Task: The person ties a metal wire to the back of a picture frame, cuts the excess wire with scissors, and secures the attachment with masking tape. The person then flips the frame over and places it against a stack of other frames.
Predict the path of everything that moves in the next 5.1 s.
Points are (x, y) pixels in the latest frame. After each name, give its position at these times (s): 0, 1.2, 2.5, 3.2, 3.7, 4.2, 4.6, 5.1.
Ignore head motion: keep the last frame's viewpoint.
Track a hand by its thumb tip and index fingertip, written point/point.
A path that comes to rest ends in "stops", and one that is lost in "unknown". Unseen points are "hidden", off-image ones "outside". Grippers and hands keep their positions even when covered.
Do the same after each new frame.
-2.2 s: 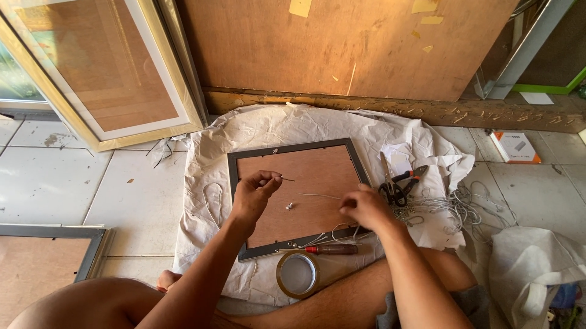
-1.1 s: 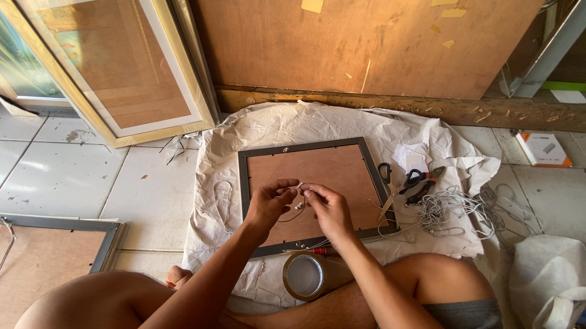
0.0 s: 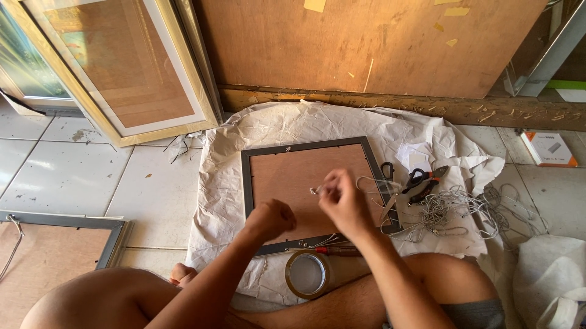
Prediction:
white braided hanging cord: (364, 183) (367, 201) (366, 202) (366, 202) (300, 230) stops
left hand: (295, 225)/(295, 221) (293, 237)/(292, 234) (297, 239)/(299, 240) (295, 234)/(297, 236) (293, 219)/(293, 219) (309, 210)/(312, 208) (297, 185)/(300, 187) (296, 181)/(300, 184)
right hand: (321, 195)/(328, 180) (308, 247)/(306, 230) (310, 245)/(305, 225) (303, 244)/(300, 221) (309, 237)/(304, 224) (303, 188)/(304, 197) (364, 208)/(362, 201) (344, 171)/(331, 173)

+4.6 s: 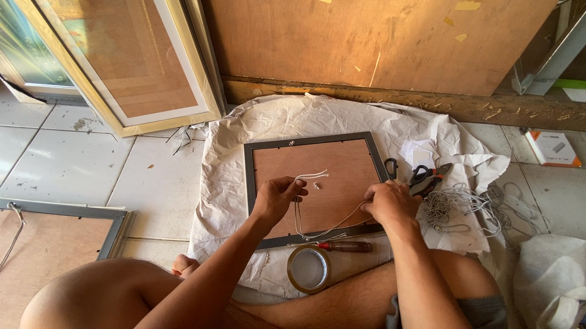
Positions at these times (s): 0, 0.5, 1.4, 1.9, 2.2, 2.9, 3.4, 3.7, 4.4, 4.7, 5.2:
white braided hanging cord: (299, 224) (300, 226) (319, 206) (301, 192) (292, 172) (338, 162) (317, 182) stops
left hand: (300, 181)/(303, 183) (299, 178)/(304, 181) (309, 180)/(302, 165) (306, 161)/(313, 173) (264, 130)/(275, 120) (316, 212)/(319, 215) (279, 130)/(281, 138) stops
right hand: (366, 206)/(365, 199) (348, 169)/(335, 170) (333, 172)/(333, 164) (327, 143)/(335, 144) (292, 175)/(286, 175) (371, 86)/(364, 84) (308, 122)/(306, 119) (299, 130)/(296, 126) stops

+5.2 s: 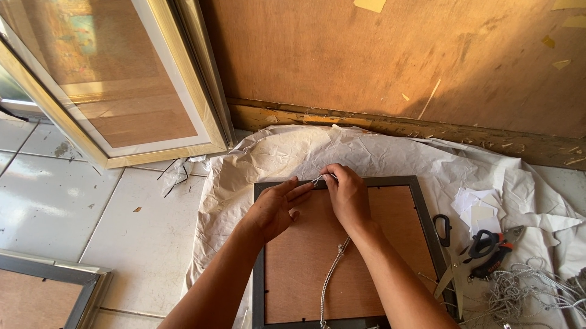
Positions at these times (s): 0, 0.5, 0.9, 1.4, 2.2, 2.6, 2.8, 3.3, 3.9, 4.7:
white braided hanging cord: (340, 251) (340, 252) (339, 254) (338, 256) (321, 251) (301, 247) (300, 256) (303, 252) (300, 256) (297, 255)
left hand: (297, 177)/(303, 180) (298, 177)/(303, 179) (304, 195)/(306, 191) (312, 208)/(304, 208) (330, 210)/(328, 221) (307, 191)/(302, 177) (315, 199)/(320, 186) (311, 191)/(314, 186) (318, 200)/(320, 195) (305, 189)/(309, 183)
right hand: (325, 176)/(322, 172) (322, 182)/(317, 180) (316, 189)/(312, 182) (311, 193)/(308, 184) (322, 172)/(322, 166) (331, 168)/(335, 162) (341, 165)/(340, 160) (324, 180)/(322, 176) (321, 184)/(317, 182) (322, 189)/(320, 165)

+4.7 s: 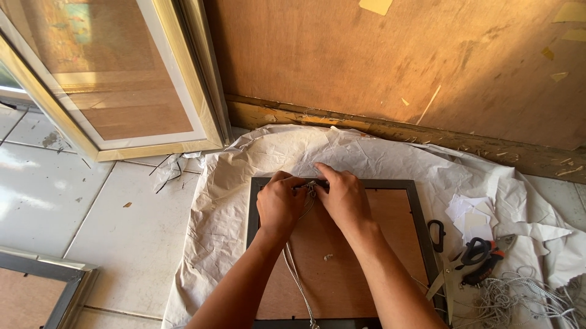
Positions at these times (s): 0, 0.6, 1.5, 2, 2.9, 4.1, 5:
left hand: (300, 189)/(304, 183) (305, 186)/(301, 187) (308, 181)/(311, 181) (312, 188)/(312, 185) (308, 185)/(307, 182) (307, 184)/(307, 173) (309, 201)/(301, 211)
right hand: (317, 190)/(316, 166) (311, 191)/(316, 182) (319, 190)/(323, 194) (319, 186)/(327, 193) (311, 187)/(318, 186) (318, 182)/(319, 184) (322, 199)/(328, 185)

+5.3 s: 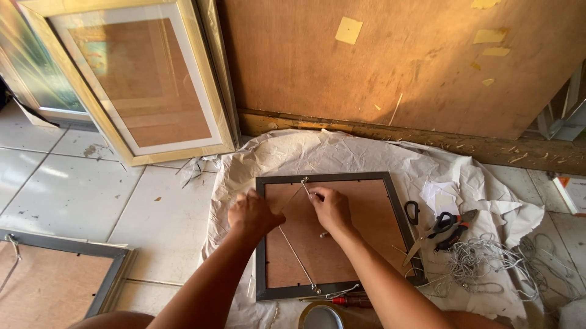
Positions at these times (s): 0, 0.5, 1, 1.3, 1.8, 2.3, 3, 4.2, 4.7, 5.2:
white braided hanging cord: (282, 230) (273, 235) (282, 252) (346, 260) stops
roll of brown tape: (322, 319) (322, 319) (322, 319) (322, 319) (312, 282) (315, 237) (294, 233) (293, 235) (295, 236) (288, 235)
left hand: (288, 214)/(256, 204) (280, 217)/(256, 213) (288, 238)/(259, 219) (297, 301)/(307, 303) outside (320, 277)/(323, 269) (312, 265)/(302, 267) (308, 266)/(301, 266) (306, 271)/(305, 266) (303, 263)/(303, 267)
right hand: (310, 196)/(309, 191) (298, 197)/(298, 199) (293, 219)/(294, 225) (317, 300)/(323, 298) (348, 279)/(329, 280) (326, 273)/(331, 229) (322, 258)/(335, 252) (316, 258)/(331, 230) (326, 248)/(335, 224) (337, 249)/(331, 243)

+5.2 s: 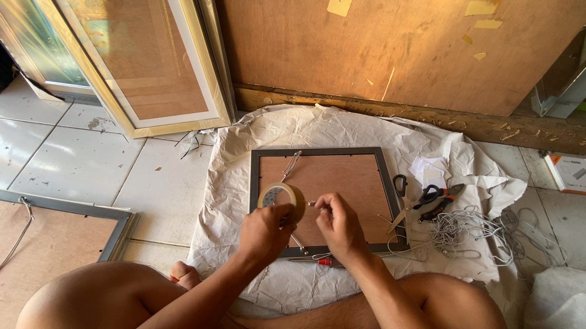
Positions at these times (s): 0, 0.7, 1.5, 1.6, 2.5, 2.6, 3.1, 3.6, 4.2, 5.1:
roll of brown tape: (281, 205) (292, 207) (299, 243) (299, 237) (289, 220) (286, 218) (281, 217) (268, 210) (261, 215) (250, 235)
black-handled scissors: (408, 205) (408, 205) (408, 205) (408, 205) (383, 182) (357, 190) (313, 217) (337, 205) (327, 218) (327, 214)
left hand: (291, 225)/(290, 229) (298, 223)/(295, 229) (306, 227)/(306, 213) (307, 225)/(316, 217) (294, 207)/(296, 183) (289, 204)/(289, 180) (284, 203)/(287, 180) (269, 195)/(281, 174) (275, 199)/(287, 179) (270, 210)/(288, 182)
right hand: (323, 214)/(318, 208) (313, 212)/(315, 203) (318, 213)/(325, 202) (319, 211)/(326, 200) (384, 187)/(377, 177) (357, 197)/(350, 189) (331, 219)/(318, 199) (344, 218)/(347, 220) (336, 239)/(330, 230) (338, 236)/(335, 231)

